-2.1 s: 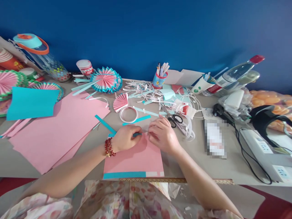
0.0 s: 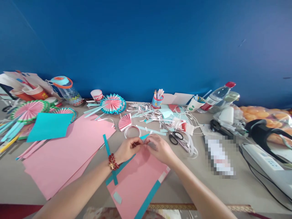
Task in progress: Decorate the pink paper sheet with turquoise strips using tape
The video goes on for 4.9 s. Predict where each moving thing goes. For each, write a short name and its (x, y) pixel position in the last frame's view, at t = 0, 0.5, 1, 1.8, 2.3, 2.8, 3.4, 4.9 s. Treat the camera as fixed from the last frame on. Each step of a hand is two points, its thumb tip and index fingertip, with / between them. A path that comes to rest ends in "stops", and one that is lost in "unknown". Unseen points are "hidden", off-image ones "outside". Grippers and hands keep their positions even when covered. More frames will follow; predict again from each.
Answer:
pink paper sheet with turquoise borders: (138, 179) (138, 180) (137, 181) (138, 174) (142, 160) (142, 145) (143, 128) (130, 135)
long turquoise paper strip: (110, 159) (110, 159) (110, 159) (110, 159) (112, 157) (106, 139) (100, 123) (100, 123)
left hand: (143, 145)/(142, 148) (143, 146)/(143, 148) (143, 146)/(143, 149) (142, 142)/(142, 144) (109, 153)/(114, 151) (106, 125)/(110, 124) (119, 160)/(123, 161) (138, 147)/(139, 152)
right hand: (148, 145)/(145, 146) (149, 147)/(147, 148) (149, 146)/(147, 148) (153, 139)/(154, 139) (150, 143)/(155, 146) unknown

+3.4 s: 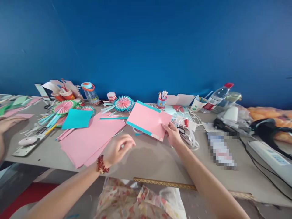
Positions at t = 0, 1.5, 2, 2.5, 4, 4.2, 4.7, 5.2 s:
pink paper sheet with turquoise borders: (149, 120) (139, 124) (131, 128) (132, 128) (133, 128) (139, 127) stops
small white tape backing piece: hidden hidden hidden hidden (150, 132) (156, 132) hidden hidden
left hand: (130, 139)/(133, 142) (145, 134)/(146, 139) unknown
right hand: (162, 124)/(162, 119) (153, 134)/(150, 133) (153, 135)/(150, 135) (153, 136)/(151, 136) (154, 136)/(152, 138) (161, 130)/(159, 132) (164, 125)/(161, 126) (152, 134)/(154, 139)

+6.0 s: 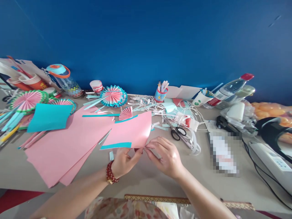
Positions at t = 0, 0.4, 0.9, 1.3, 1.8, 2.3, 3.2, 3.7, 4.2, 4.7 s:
pink paper sheet with turquoise borders: (129, 131) (128, 133) (129, 131) (133, 135) (137, 172) (136, 168) stops
short turquoise paper strip: (152, 128) (152, 128) (152, 128) (152, 128) (152, 128) (152, 128) (150, 132) (155, 147) (161, 148) (153, 151)
left hand: (140, 148)/(142, 151) (141, 150)/(141, 151) (139, 149)/(140, 154) (144, 155)/(145, 150) (113, 160)/(123, 151) (116, 166)/(122, 162) (127, 134)/(131, 128) (147, 131)/(146, 131) (146, 141)/(147, 138) (141, 154)/(144, 153)
right hand: (149, 150)/(146, 149) (150, 149)/(147, 150) (168, 130)/(166, 132) (158, 138)/(154, 128) (168, 171)/(160, 151) (167, 173)/(156, 157) (162, 129)/(159, 128) (164, 141)/(158, 134) (160, 139)/(160, 141) (153, 147)/(153, 147)

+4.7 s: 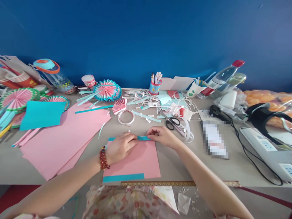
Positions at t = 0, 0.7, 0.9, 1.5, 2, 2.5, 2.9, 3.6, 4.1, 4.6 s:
short turquoise paper strip: (146, 138) (144, 136) (144, 136) (145, 136) (145, 136) (148, 135) (148, 135) (148, 135) (150, 136) (156, 137)
left hand: (136, 144)/(140, 143) (135, 143)/(139, 141) (135, 143)/(139, 141) (135, 143)/(140, 142) (135, 142)/(138, 143) (135, 142)/(141, 140) (135, 142)/(143, 139) (135, 141)/(143, 139) (138, 149)/(144, 139) (148, 159)/(154, 140)
right hand: (148, 137)/(148, 137) (148, 135)/(148, 136) (148, 135)/(149, 137) (148, 136)/(149, 138) (149, 136)/(150, 137) (154, 135)/(153, 136) stops

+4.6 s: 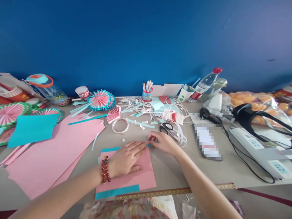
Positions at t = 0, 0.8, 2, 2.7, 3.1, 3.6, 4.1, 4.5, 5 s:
short turquoise paper strip: (150, 144) (152, 142) (143, 144) (144, 142) (144, 142) (144, 142) (143, 142) (143, 142) (141, 143)
left hand: (143, 168)/(148, 147) (143, 169)/(148, 148) (137, 145)/(142, 139) (137, 145)/(141, 146) (138, 145)/(141, 146) (138, 146)/(141, 147) (137, 145)/(141, 147) (137, 146)/(141, 147) (138, 146)/(142, 136)
right hand: (149, 142)/(149, 142) (148, 144)/(145, 143) (151, 147)/(146, 143) (152, 145)/(147, 142) (150, 149)/(146, 143) (149, 150)/(147, 143) (148, 150)/(146, 143) (146, 151)/(145, 144) (149, 147)/(146, 133)

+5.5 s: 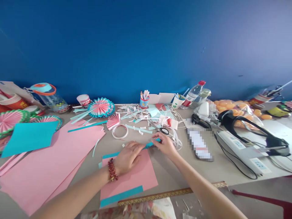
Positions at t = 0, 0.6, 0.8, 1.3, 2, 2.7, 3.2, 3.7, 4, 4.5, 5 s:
pink paper sheet with turquoise borders: (128, 175) (128, 175) (128, 175) (128, 175) (128, 172) (123, 158) stops
short turquoise paper strip: (152, 144) (155, 147) (168, 148) (158, 144) (143, 167) (140, 165) (143, 164) (149, 159) (146, 162) (146, 165) (145, 165)
left hand: (141, 155)/(147, 145) (143, 160)/(149, 147) (139, 154)/(145, 143) (141, 150)/(145, 143) (139, 167)/(139, 165) (133, 162)/(135, 163) (136, 166)/(139, 166) (135, 175)/(140, 167) (130, 181)/(141, 174) (131, 178)/(139, 171) (131, 177)/(140, 170)
right hand: (153, 140)/(153, 139) (160, 145)/(158, 145) (169, 146)/(168, 145) (160, 144)/(159, 141) (152, 166)/(150, 167) (146, 164)/(142, 163) (146, 166)/(144, 164) (151, 161)/(149, 161) (147, 161)/(148, 161) (147, 163)/(148, 164) (147, 163)/(147, 164)

